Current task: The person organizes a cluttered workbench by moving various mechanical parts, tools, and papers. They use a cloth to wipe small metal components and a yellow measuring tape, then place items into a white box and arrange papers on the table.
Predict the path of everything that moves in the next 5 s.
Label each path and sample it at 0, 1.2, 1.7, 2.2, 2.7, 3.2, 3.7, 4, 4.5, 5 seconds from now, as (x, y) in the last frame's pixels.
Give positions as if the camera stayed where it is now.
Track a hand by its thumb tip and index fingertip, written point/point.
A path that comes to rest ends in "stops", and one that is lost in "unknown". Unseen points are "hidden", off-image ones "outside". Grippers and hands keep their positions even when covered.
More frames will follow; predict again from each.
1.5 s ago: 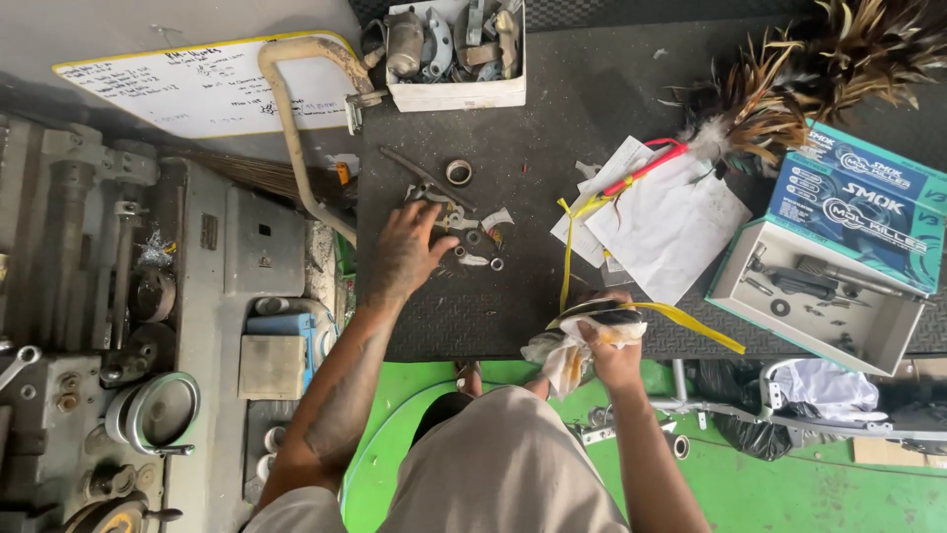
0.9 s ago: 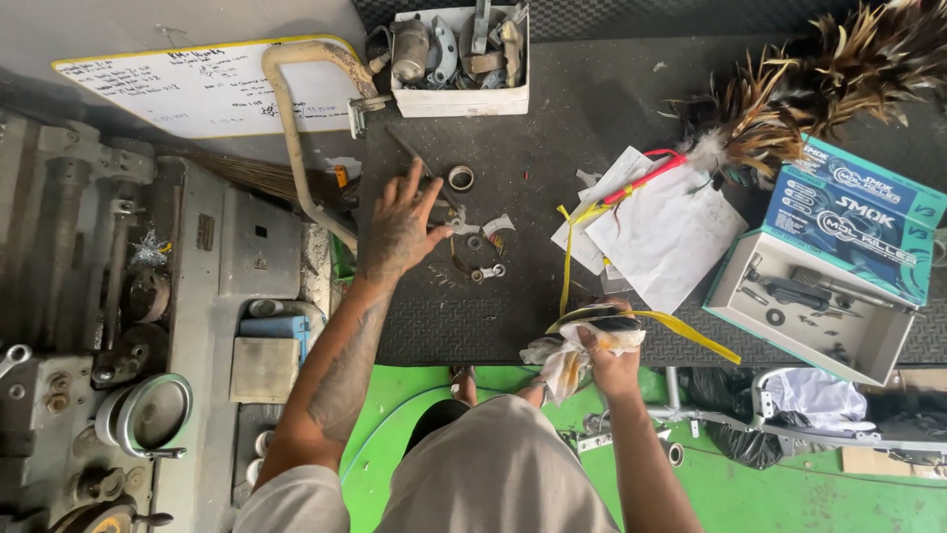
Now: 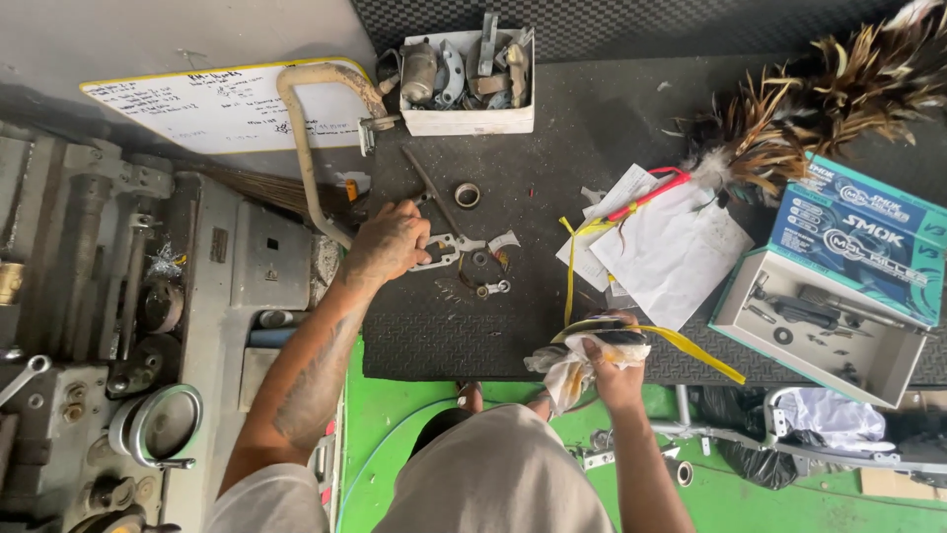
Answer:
left hand: (426, 260)/(415, 253) (453, 38)/(458, 38) (441, 35)/(459, 10) (456, 98)/(465, 87) (463, 256)/(459, 248) (469, 258)/(459, 250) (471, 248)/(465, 230) (461, 251)/(458, 238) (465, 251)/(464, 242) (472, 248)/(469, 240)

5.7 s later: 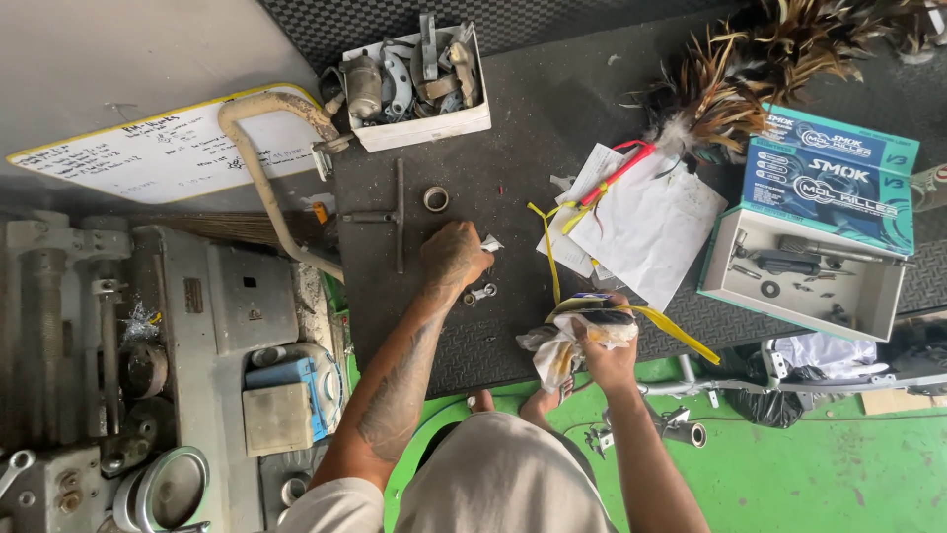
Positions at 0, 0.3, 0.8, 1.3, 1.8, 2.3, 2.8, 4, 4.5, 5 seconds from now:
stained white rag bundled with scraps: (582, 330) (581, 333) (581, 328) (582, 326) (579, 326) (579, 325) (577, 336) (607, 412) (588, 319) (579, 327)
small tape roll: (435, 198) (435, 198) (435, 198) (435, 198) (440, 220) (594, 260) (598, 294) (644, 372) hidden hidden
silver rod-end bearing: (479, 293) (479, 293) (479, 293) (479, 293) (479, 293) hidden hidden (451, 287) (454, 280) (446, 280)
left hand: (491, 254)/(476, 247) (490, 256)/(481, 250) (378, 42)/(386, 41) (419, 47)/(414, 30) (441, 244)/(452, 210) (593, 271)/(612, 242) (586, 285)/(595, 279) (448, 298)/(458, 286) (465, 272)/(470, 263) (446, 279)/(449, 272)
right hand: (568, 322)/(600, 300) (568, 323)/(597, 300) (577, 318)/(595, 297) (576, 318)/(597, 297) (572, 318)/(597, 297) (567, 315)/(604, 292) (561, 323)/(598, 273) (596, 394)/(634, 377) (577, 311)/(618, 291) (573, 322)/(607, 288)

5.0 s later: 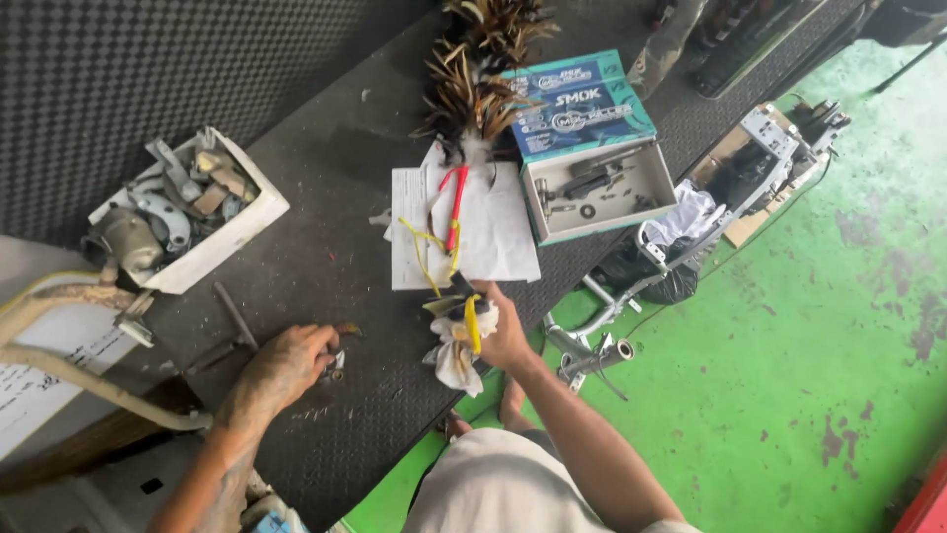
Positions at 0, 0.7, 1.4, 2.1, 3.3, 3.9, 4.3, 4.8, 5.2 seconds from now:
stained white rag bundled with scraps: (460, 335) (464, 328) (468, 341) (468, 340) (469, 329) (468, 354) (508, 353) (554, 358) (580, 353)
small striped brown feather: (348, 329) (348, 329) hidden hidden (336, 367) (331, 419) hidden hidden hidden
left hand: (332, 361)/(330, 353) (372, 297)/(371, 297) (609, 160)/(608, 160) (430, 210)/(431, 192) (328, 382)/(332, 359) (337, 434)/(325, 411) (483, 361)/(479, 342) (525, 341)/(528, 343) (456, 223)/(448, 212)
right hand: (451, 335)/(466, 287) (453, 334)/(467, 284) (453, 342)/(464, 297) (458, 339)/(469, 289) (456, 327)/(477, 286) (454, 336)/(479, 295) (484, 351)/(494, 334) (538, 341)/(542, 335) (576, 323)/(572, 299)

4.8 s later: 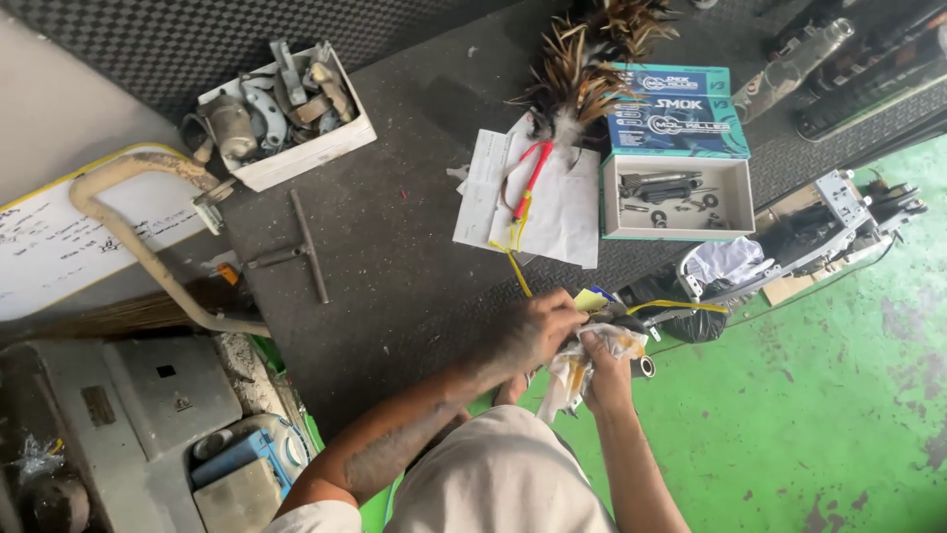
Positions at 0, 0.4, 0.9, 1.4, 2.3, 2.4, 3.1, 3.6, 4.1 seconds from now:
stained white rag bundled with scraps: (589, 348) (620, 346) (710, 338) (705, 357) (670, 367) (667, 367) (582, 289) (576, 297) (632, 336)
feather duster with red handle and yellow strap: (592, 67) (582, 69) (542, 26) (520, 28) stops
loose dark feather: hidden hidden (542, 122) (542, 122) (592, 106) (592, 112) (585, 230) (557, 245) (614, 278)
left hand: (571, 320)/(575, 322) (524, 197)/(519, 184) (405, 84)/(403, 55) (530, 178)/(527, 158) (590, 117)/(588, 124) (586, 116)/(584, 121) (577, 251)/(583, 249) (552, 272)/(558, 271) (546, 212)/(507, 176)
right hand: (578, 327)/(581, 323) (627, 316)/(624, 294) (742, 324)/(734, 301) (718, 340)/(705, 316) (679, 361)/(665, 343) (680, 357)/(666, 335) (596, 277)/(578, 259) (586, 267)/(564, 257) (645, 306)/(628, 297)

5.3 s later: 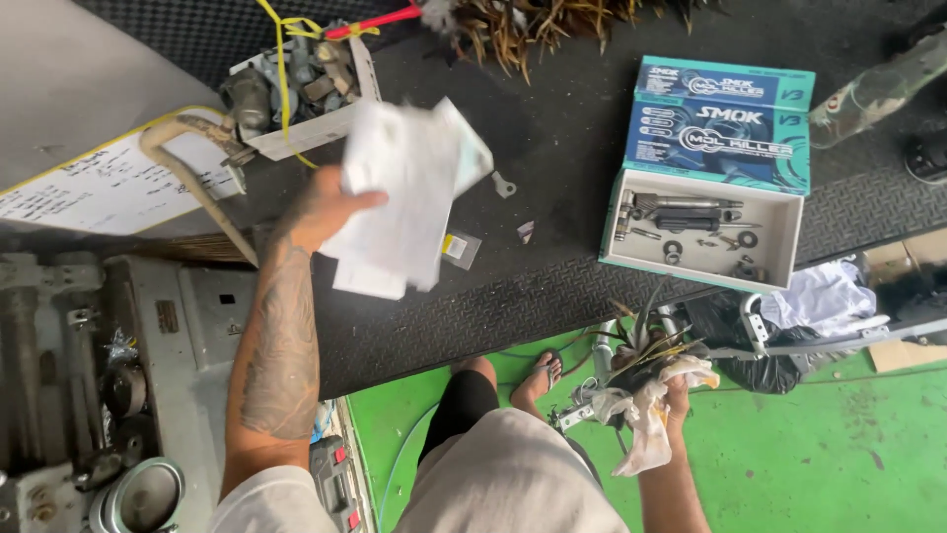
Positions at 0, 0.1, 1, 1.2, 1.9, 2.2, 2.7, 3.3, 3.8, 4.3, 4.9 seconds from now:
stained white rag bundled with scraps: (653, 394) (648, 392) (616, 389) (601, 392) (563, 460) (558, 467) (565, 470) (517, 452) (529, 455) (519, 445) (464, 413)
loose dark feather: (645, 318) (631, 321) (589, 323) (577, 325) (550, 381) (545, 387) (556, 397) (501, 382) (513, 390) (499, 384) hidden
white invoice sheet with blue print: (397, 190) (388, 207) (412, 309) (390, 306) (390, 306) (390, 306) (390, 306) (394, 300) (398, 283) (393, 281) (357, 297)
folded white papers with barcode: (377, 266) (348, 265) (366, 279) (363, 285) (284, 232) (356, 275) (258, 242) (216, 243) stops
left hand: (398, 189)/(375, 178) (368, 216)/(368, 210) (371, 337)/(368, 317) (365, 363)/(364, 303) (275, 232)/(277, 219) (350, 283)/(356, 235) (262, 244)/(270, 227) (388, 274)/(413, 236) (389, 238)/(412, 226) (391, 257)/(412, 212) (320, 271)/(328, 258)
right hand: (676, 373)/(653, 341) (672, 376)/(648, 343) (634, 372)/(611, 339) (621, 372)/(600, 354) (574, 438)/(562, 393) (582, 456)/(573, 411) (587, 462)/(579, 421) (535, 438)/(530, 395) (552, 445)/(538, 418) (532, 433)/(532, 384) (469, 399)/(460, 372)

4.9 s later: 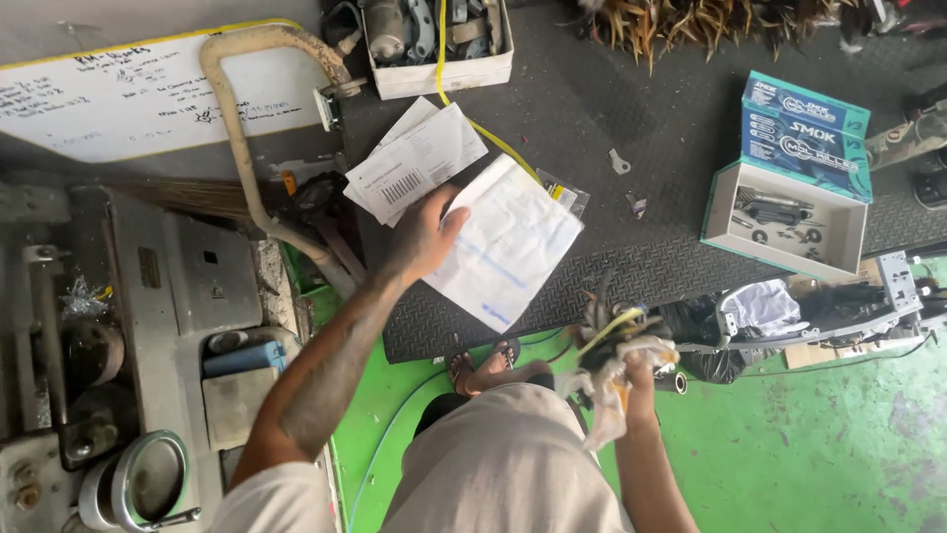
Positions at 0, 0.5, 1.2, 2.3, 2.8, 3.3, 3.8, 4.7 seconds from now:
stained white rag bundled with scraps: (618, 361) (608, 296) (651, 310) (565, 349) (609, 335) (621, 361) (645, 379) (555, 273)
white invoice sheet with blue print: (503, 244) (504, 261) (481, 301) (476, 350) (431, 203) (428, 154) (451, 192) (483, 239)
folded white papers with barcode: (414, 163) (414, 163) (414, 163) (414, 163) (414, 163) (412, 127) (446, 207) (488, 239)
left hand: (466, 213)/(464, 203) (451, 264)/(454, 248) (402, 280)/(448, 297) (501, 315)/(501, 311) (391, 191)/(394, 183) (420, 155)/(380, 112) (447, 186)/(434, 177) (515, 226)/(517, 211)
right hand: (631, 347)/(607, 324) (605, 270)/(609, 269) (654, 288)/(648, 256) (566, 394)/(528, 321) (598, 364)/(589, 304) (613, 373)/(613, 303) (653, 375)/(662, 327) (547, 288)/(534, 235)

